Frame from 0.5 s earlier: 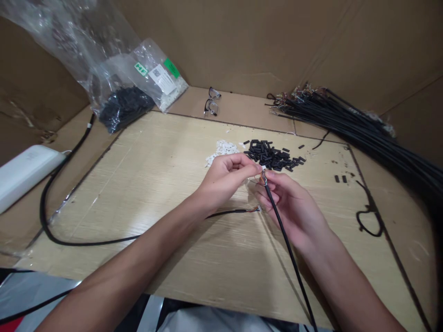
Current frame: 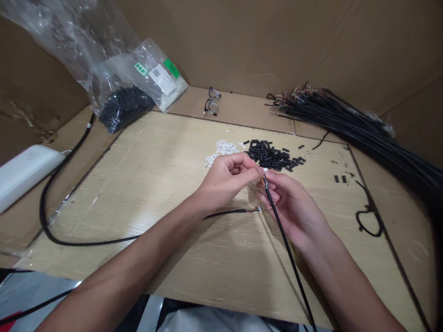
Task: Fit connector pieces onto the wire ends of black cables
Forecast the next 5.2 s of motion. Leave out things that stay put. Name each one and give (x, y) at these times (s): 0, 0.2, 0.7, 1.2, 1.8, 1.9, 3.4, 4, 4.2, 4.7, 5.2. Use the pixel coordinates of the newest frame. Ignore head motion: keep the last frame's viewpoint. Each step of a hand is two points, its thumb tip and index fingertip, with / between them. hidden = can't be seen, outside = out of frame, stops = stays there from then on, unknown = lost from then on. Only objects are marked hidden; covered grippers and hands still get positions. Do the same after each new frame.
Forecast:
right hand: (260, 172)/(271, 183) (259, 171)/(268, 183) (261, 169)/(260, 175) (262, 172)/(264, 179) (263, 172)/(263, 181) (263, 172)/(263, 181) (263, 172)/(262, 179) (264, 174)/(265, 180) (263, 174)/(264, 181) (262, 173)/(264, 177) (260, 174)/(262, 180)

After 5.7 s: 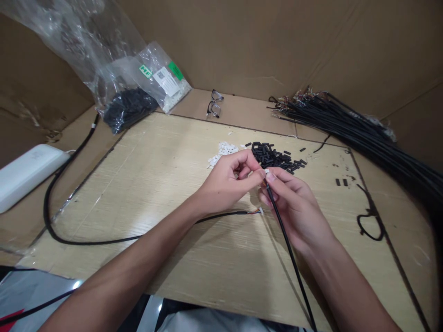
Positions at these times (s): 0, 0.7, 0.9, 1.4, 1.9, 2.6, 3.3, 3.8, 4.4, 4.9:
small white connector: (267, 171) (267, 160) (265, 157) (271, 154) (263, 152) (266, 150) (267, 153) (265, 158) (263, 157) (263, 162)
left hand: (268, 177)/(256, 179) (274, 161)/(262, 165) (276, 159)/(261, 163) (275, 169)/(260, 166) (271, 160)/(256, 158) (262, 161)/(253, 154) (271, 168)/(266, 167) (274, 165)/(263, 164) (275, 163)/(260, 165) (267, 167)/(258, 171)
right hand: (261, 172)/(260, 178) (266, 171)/(265, 168) (264, 171)/(260, 177) (271, 166)/(268, 175) (264, 172)/(262, 175) (260, 173)/(269, 172) (263, 170)/(265, 168) (265, 168)/(268, 175) (273, 166)/(270, 173) (267, 178)/(265, 175)

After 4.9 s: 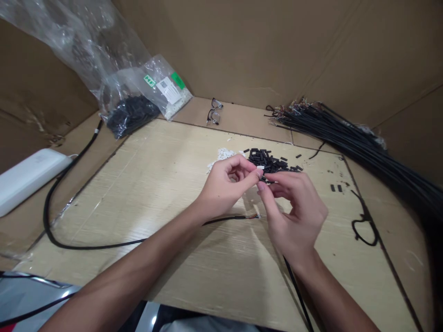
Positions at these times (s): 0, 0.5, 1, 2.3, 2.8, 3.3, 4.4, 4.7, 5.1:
small white connector: (260, 168) (261, 168) (264, 170) (263, 176) stops
left hand: (264, 173)/(256, 177) (268, 175)/(258, 175) (270, 174)/(263, 175) (267, 174)/(257, 186) (268, 175)/(258, 187) (265, 176)/(257, 186) (270, 177)/(260, 178) (273, 177)/(261, 181) (272, 179)/(262, 182)
right hand: (265, 184)/(262, 180) (264, 178)/(263, 183) (259, 178)/(256, 177) (261, 185)/(264, 195) (260, 186)/(266, 197) (259, 185)/(265, 197) (259, 178)/(256, 187) stops

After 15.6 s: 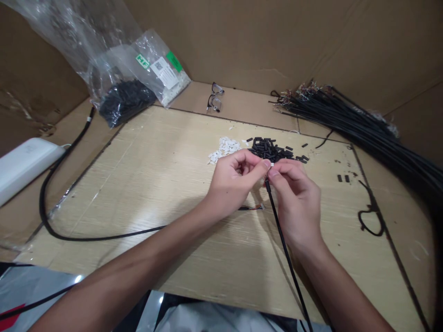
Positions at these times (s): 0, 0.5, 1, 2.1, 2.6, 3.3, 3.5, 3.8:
left hand: (279, 163)/(264, 173) (286, 167)/(265, 173) (273, 164)/(263, 171) (283, 161)/(264, 170) (284, 160)/(261, 171) (289, 170)/(264, 175) (282, 163)/(265, 170) (280, 162)/(264, 170)
right hand: (268, 169)/(268, 176) (267, 170)/(266, 170) (269, 169)/(267, 179) (273, 165)/(266, 169) (277, 168)/(269, 167) (275, 176)/(266, 174) (277, 169)/(272, 168) (271, 170)/(272, 169)

